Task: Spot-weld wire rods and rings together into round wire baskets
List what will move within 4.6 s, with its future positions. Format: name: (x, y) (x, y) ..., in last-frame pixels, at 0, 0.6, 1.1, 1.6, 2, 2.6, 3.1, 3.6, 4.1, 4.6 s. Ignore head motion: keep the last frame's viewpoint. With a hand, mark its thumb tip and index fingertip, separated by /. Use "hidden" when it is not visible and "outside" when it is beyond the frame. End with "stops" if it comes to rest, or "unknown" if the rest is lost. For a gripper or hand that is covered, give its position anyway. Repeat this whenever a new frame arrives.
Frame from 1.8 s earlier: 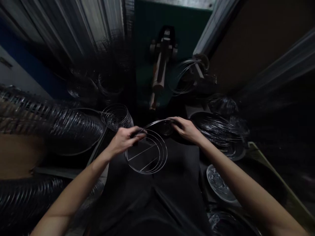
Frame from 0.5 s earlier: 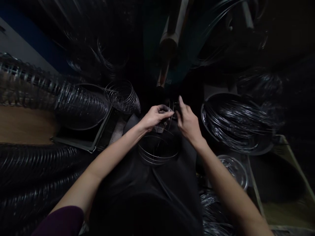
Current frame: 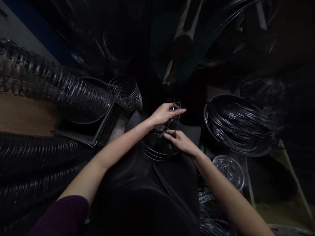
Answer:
round wire basket: (160, 142) (162, 141) (166, 106) (165, 95) (165, 92) (167, 94) (161, 93) (160, 92) (161, 94) (163, 95)
curved wire rod: (177, 118) (177, 115) (184, 76) (181, 69) hidden hidden hidden hidden hidden hidden
left hand: (185, 110)/(180, 113) (151, 144)/(159, 132) (160, 110)/(161, 96) (160, 98)/(156, 80) (161, 93)/(156, 74) (158, 93)/(155, 71) (153, 90)/(148, 72) (152, 90)/(147, 73) (152, 90)/(147, 74) (151, 102)/(151, 73)
right hand: (165, 134)/(162, 135) (163, 129)/(165, 127) (173, 83)/(175, 85) (171, 70)/(174, 73) (171, 65)/(176, 70) (180, 60)/(183, 65) (171, 68)/(178, 67) (168, 66)/(175, 66) (168, 67)/(176, 67) (179, 59)/(185, 61)

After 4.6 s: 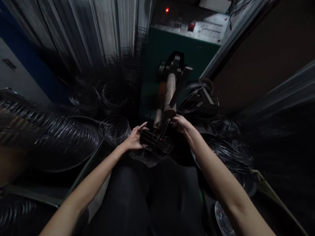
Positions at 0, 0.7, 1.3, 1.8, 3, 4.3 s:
round wire basket: (157, 141) (156, 162) (158, 231) (156, 225) (158, 200) (154, 187)
left hand: (146, 146)/(146, 123) (161, 146)/(161, 152) (153, 158)/(153, 157) (148, 158)/(152, 155) (153, 134)/(155, 131) (152, 130)/(152, 128)
right hand: (166, 115)/(171, 116) (172, 153)/(166, 147) (178, 168)/(170, 158) (174, 168)/(168, 158) (176, 144)/(166, 132) (170, 135)/(166, 128)

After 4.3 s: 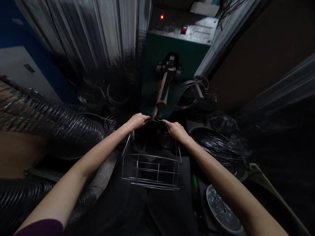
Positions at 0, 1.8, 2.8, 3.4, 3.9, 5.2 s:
round wire basket: (152, 167) (153, 158) (150, 136) (146, 135) (140, 131) (140, 130)
right hand: (166, 125)/(163, 120) (195, 160)/(197, 152) (223, 202)/(226, 202) (167, 134)/(167, 136) (160, 126)/(162, 128) (164, 129)/(165, 131)

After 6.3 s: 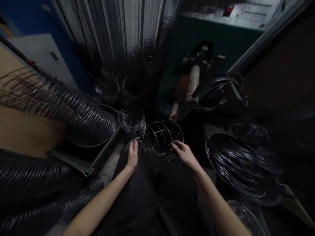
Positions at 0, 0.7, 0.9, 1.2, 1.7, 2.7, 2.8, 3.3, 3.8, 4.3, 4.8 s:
round wire basket: (160, 138) (162, 145) (163, 144) (170, 147) (165, 144) (162, 142) (161, 140) (155, 135) (156, 131) (156, 128) (156, 127)
left hand: (140, 142)/(143, 139) (149, 140)/(148, 149) (149, 140)/(146, 149) (154, 139)/(150, 150) (153, 134)/(149, 145) (149, 133)/(145, 143) (148, 132)/(144, 142) (142, 129)/(139, 139) (141, 126)/(139, 136) (141, 124)/(140, 133) (141, 121)/(141, 131)

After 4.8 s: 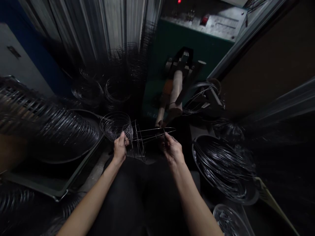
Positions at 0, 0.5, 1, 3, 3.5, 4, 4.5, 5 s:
round wire basket: hidden hidden hidden hidden hidden hidden (160, 184) (160, 196)
right hand: (164, 132)/(167, 135) (169, 135)/(170, 137) (172, 143)/(173, 144) unknown

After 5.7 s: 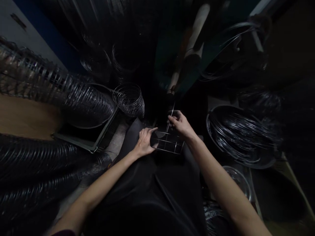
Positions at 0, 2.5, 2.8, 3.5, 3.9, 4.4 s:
round wire basket: (168, 141) (169, 105) stops
curved wire rod: (171, 117) (172, 102) stops
curved wire rod: hidden hidden hidden (276, 148) (227, 111) (202, 90)
left hand: (158, 147)/(157, 130) (146, 110)/(135, 96) (146, 127)/(143, 120) (200, 154)/(204, 147) (241, 109)/(245, 117) (159, 109)/(162, 83)

